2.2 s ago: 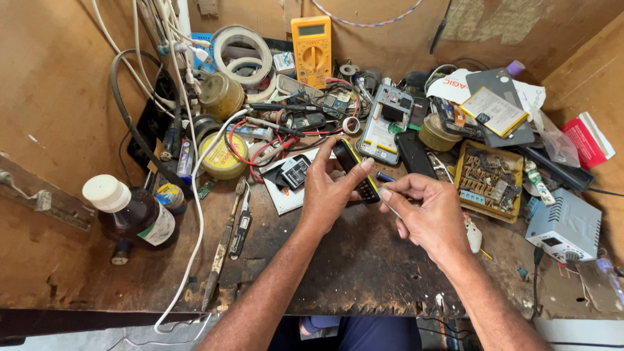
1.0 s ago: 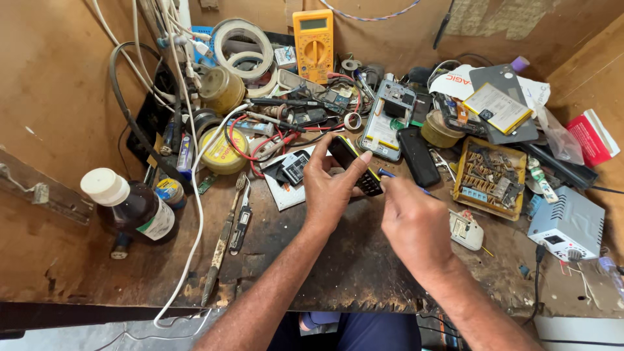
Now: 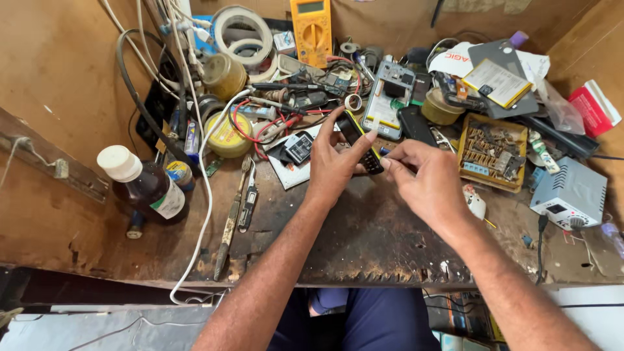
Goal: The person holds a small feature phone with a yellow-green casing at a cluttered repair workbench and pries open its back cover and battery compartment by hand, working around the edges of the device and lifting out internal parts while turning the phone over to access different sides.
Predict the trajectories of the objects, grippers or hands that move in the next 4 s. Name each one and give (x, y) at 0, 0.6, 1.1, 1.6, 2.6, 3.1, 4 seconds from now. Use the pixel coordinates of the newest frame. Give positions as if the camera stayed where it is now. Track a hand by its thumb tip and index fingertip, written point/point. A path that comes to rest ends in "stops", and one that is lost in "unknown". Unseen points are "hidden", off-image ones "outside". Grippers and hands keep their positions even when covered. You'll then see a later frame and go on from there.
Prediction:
left hand: (371, 135)/(349, 105) (366, 131)/(351, 104) (366, 127)/(350, 103) (365, 126)/(351, 103) (366, 127)/(355, 103) (358, 121)/(354, 106) (360, 120)/(354, 105)

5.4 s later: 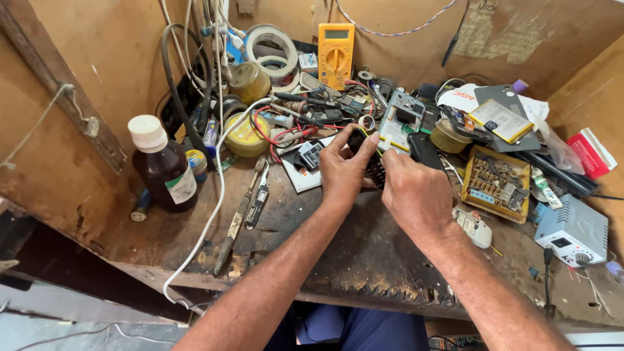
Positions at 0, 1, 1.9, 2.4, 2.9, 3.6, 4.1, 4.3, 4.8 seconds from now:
small blue-grey metal pry tool: hidden (399, 175) hidden hidden (391, 170) (427, 170) (410, 183) (402, 153) (417, 187)
left hand: (375, 135)/(369, 130) (369, 134)/(362, 122) (371, 138)/(356, 122) (374, 139)/(357, 124) (369, 139)/(356, 123) (348, 134)/(352, 132) (385, 145)/(361, 129) (370, 138)/(367, 133) (361, 134)/(371, 140)
right hand: (389, 167)/(390, 165) (405, 167)/(406, 168) (398, 171)/(401, 168) (397, 173)/(397, 175) (393, 175)/(392, 174) (411, 165)/(414, 165) (390, 173)/(400, 165) (410, 159)/(409, 153) (399, 163)/(398, 158)

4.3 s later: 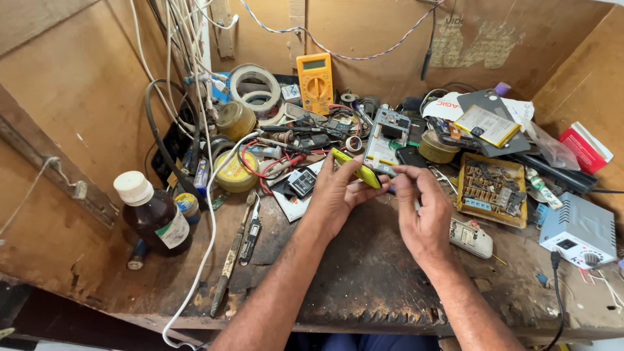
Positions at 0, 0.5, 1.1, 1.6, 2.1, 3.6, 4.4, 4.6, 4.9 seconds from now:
small blue-grey metal pry tool: (389, 171) (407, 204) (398, 204) (396, 207) (393, 207) (387, 177) (382, 182) stops
left hand: (357, 159)/(355, 153) (349, 155)/(361, 160) (353, 153)/(364, 159) (358, 156)/(367, 160) (363, 159)/(370, 166) (346, 149)/(355, 152) (351, 151)/(356, 153) stops
right hand: (398, 176)/(396, 169) (386, 182)/(385, 177) (377, 185)/(375, 174) (379, 190)/(377, 168) (379, 194)/(375, 166) (386, 177)/(388, 162) (384, 179)/(382, 170) (382, 180)/(381, 170) (386, 179)/(386, 169)

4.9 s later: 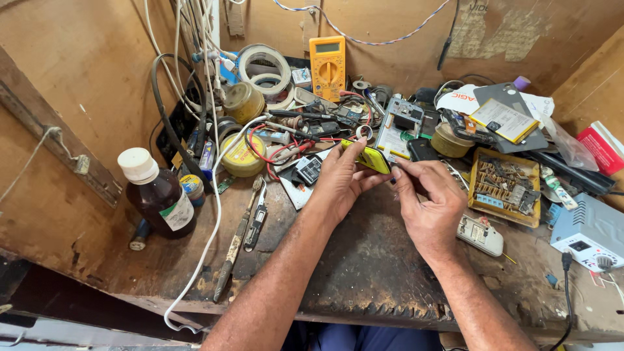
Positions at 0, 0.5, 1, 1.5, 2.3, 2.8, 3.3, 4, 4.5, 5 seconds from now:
left hand: (361, 140)/(365, 143) (361, 140)/(365, 142) (363, 142)/(361, 140) (358, 143)/(351, 144) (366, 145)/(349, 138) (366, 147)/(343, 129) (368, 149)/(342, 128) (373, 152)/(344, 131) (376, 154)/(350, 131) (374, 154)/(351, 132)
right hand: (398, 170)/(399, 160) (395, 170)/(396, 161) (394, 180)/(394, 164) (392, 175)/(390, 164) (397, 170)/(399, 169) (400, 176)/(401, 167) (401, 175)/(401, 164) (397, 186)/(394, 170) (398, 181)/(393, 172) (400, 178)/(398, 175)

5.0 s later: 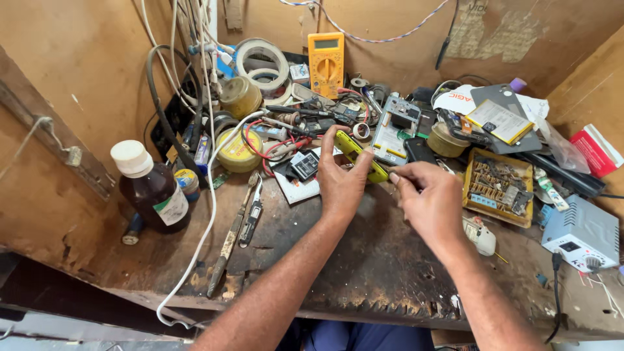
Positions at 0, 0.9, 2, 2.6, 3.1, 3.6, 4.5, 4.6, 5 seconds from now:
yellow-green and black feature phone: (360, 157) (365, 160) (366, 162) (369, 167) (370, 167) (366, 166) (368, 167) stops
small blue-grey metal pry tool: (390, 173) (390, 178) hidden (386, 174) (383, 168) (381, 166) (380, 163) (379, 162) (384, 170)
left hand: (370, 152)/(348, 130) (367, 141)/(359, 130) (371, 143)/(360, 131) (361, 140)/(363, 134) (363, 140)/(364, 135) (364, 142)/(364, 140) (365, 143)/(363, 143) (364, 141)/(364, 140) (365, 142)/(367, 134)
right hand: (395, 177)/(393, 173) (395, 181)/(393, 176) (389, 180)/(387, 173) (392, 178)/(391, 176) (388, 175)/(390, 167) (383, 178)/(383, 169) (387, 169)/(390, 166) (386, 166)/(390, 163) (395, 170)/(397, 163)

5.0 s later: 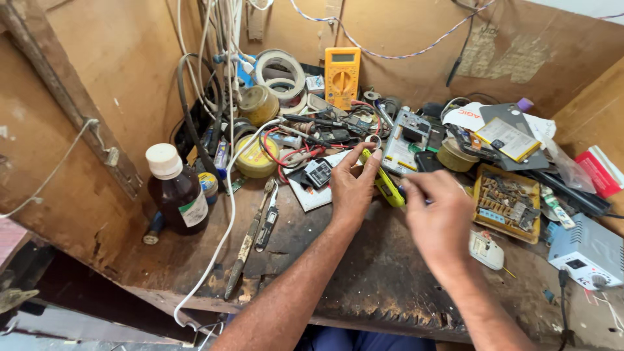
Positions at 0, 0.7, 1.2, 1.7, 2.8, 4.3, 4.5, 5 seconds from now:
yellow-green and black feature phone: (383, 179) (387, 185) (379, 176) (381, 177) (375, 173) (396, 186) stops
small blue-grey metal pry tool: (396, 181) (393, 172) hidden hidden hidden (403, 172) (403, 169) (404, 180)
left hand: (378, 153)/(379, 145) (377, 153)/(377, 150) (382, 157)/(381, 155) (381, 156)/(381, 156) (379, 157)/(379, 158) (395, 163)/(393, 150) (392, 162)/(392, 150) (386, 159)/(388, 156)
right hand: (407, 182)/(409, 176) (400, 179)/(402, 172) (394, 190)/(395, 178) (396, 179)/(397, 181) (394, 193)/(393, 181) (410, 180)/(412, 175) (406, 178)/(409, 174) (410, 182)/(413, 175)

